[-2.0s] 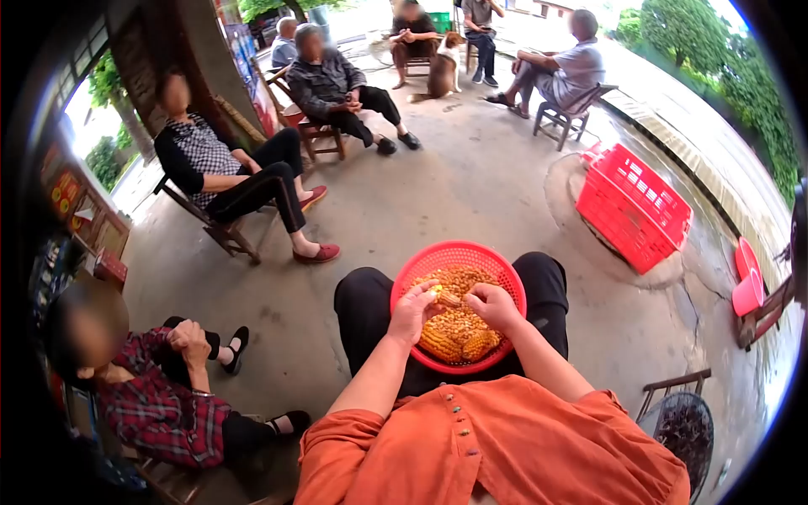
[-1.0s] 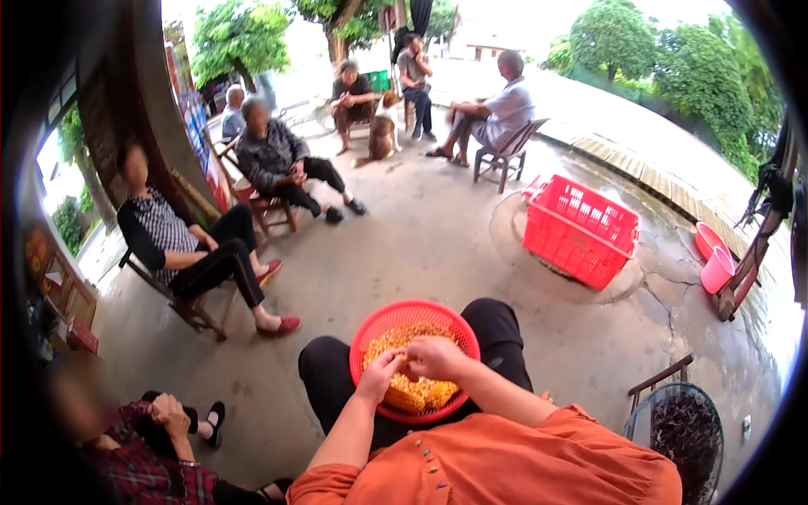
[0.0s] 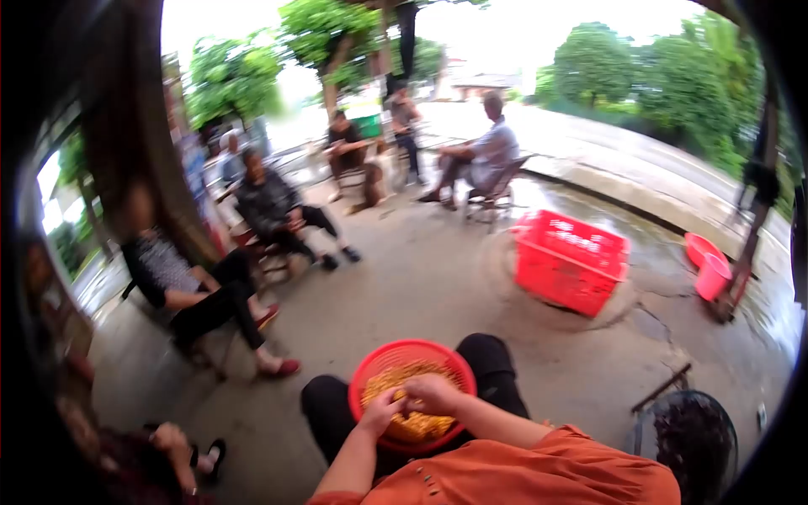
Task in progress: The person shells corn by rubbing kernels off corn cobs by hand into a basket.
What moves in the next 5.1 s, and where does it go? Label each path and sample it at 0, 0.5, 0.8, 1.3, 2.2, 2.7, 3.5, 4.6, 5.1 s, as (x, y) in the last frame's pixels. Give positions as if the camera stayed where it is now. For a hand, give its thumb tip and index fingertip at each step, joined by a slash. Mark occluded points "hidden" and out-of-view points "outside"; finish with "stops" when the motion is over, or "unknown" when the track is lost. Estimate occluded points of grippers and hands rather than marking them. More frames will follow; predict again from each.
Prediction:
left hand: (407, 397)/(412, 392) (396, 390)/(398, 379) (403, 397)/(404, 381) (404, 404)/(404, 385) (405, 400)/(402, 383) (399, 397)/(397, 381) (405, 399)/(402, 384) (411, 404)/(406, 389) (413, 406)/(408, 391)

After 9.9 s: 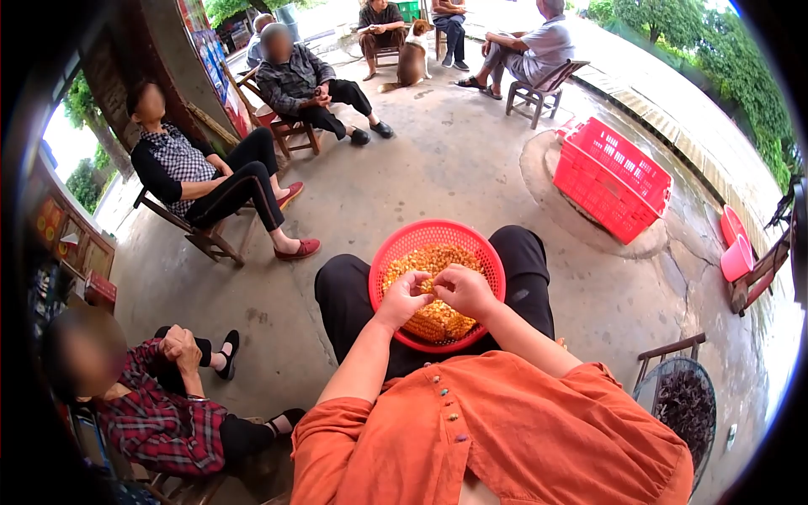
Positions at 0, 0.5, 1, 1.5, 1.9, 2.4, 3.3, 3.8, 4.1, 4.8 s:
left hand: (433, 295)/(431, 277) (433, 296)/(432, 278) (432, 296)/(433, 281) (431, 298)/(433, 282) (415, 286)/(419, 268) (421, 283)/(423, 268) (433, 292)/(434, 276) stops

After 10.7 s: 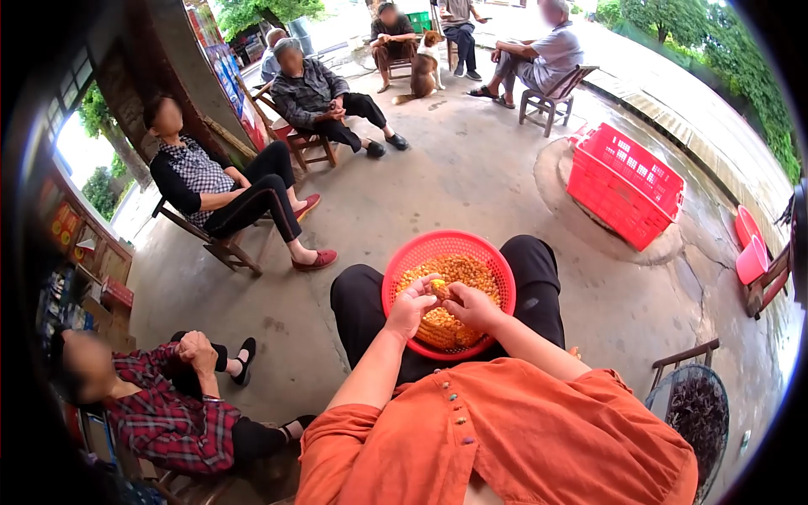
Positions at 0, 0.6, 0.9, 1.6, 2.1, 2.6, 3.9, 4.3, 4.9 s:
partly shelled corn cob: (441, 290) (439, 291) (441, 292) (449, 298) (449, 297) (454, 299) (451, 287) (452, 288) (468, 299)
left hand: (433, 294)/(438, 278) (434, 287)/(441, 280) (435, 294)/(443, 280) (441, 281)/(448, 285) (441, 293)/(451, 284) (452, 288)/(455, 282) (444, 289)/(445, 275) (444, 288)/(447, 281) (452, 297)/(455, 292)
right hand: (444, 306)/(447, 297) (445, 304)/(453, 299) (446, 306)/(454, 303) (450, 307)/(458, 300) (449, 309)/(456, 302) (452, 305)/(461, 299) (460, 284)/(457, 290) (461, 282)/(458, 283) (464, 278)/(467, 291)

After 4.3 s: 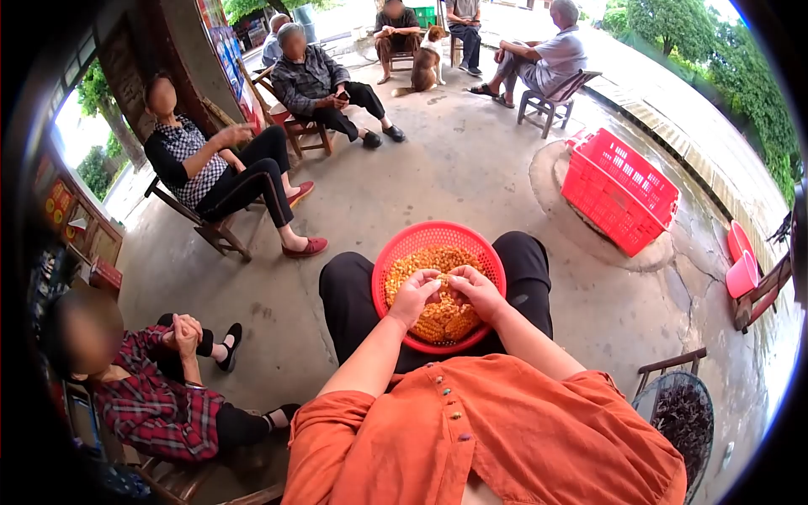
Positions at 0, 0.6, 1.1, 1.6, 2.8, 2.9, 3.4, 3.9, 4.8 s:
partly shelled corn cob: (444, 282) (460, 293) (457, 297) (458, 297) (445, 294) (443, 294) (450, 297) (442, 298) (449, 291)
left hand: (436, 280)/(440, 274) (444, 290)/(447, 285) stops
right hand: (454, 276)/(451, 276) (457, 272)/(460, 285) (450, 280)/(453, 292) (452, 275)/(455, 290) (440, 274)/(442, 287) (440, 273)/(440, 285) (450, 275)/(448, 287) (443, 281)/(447, 295) (445, 279)/(444, 288)

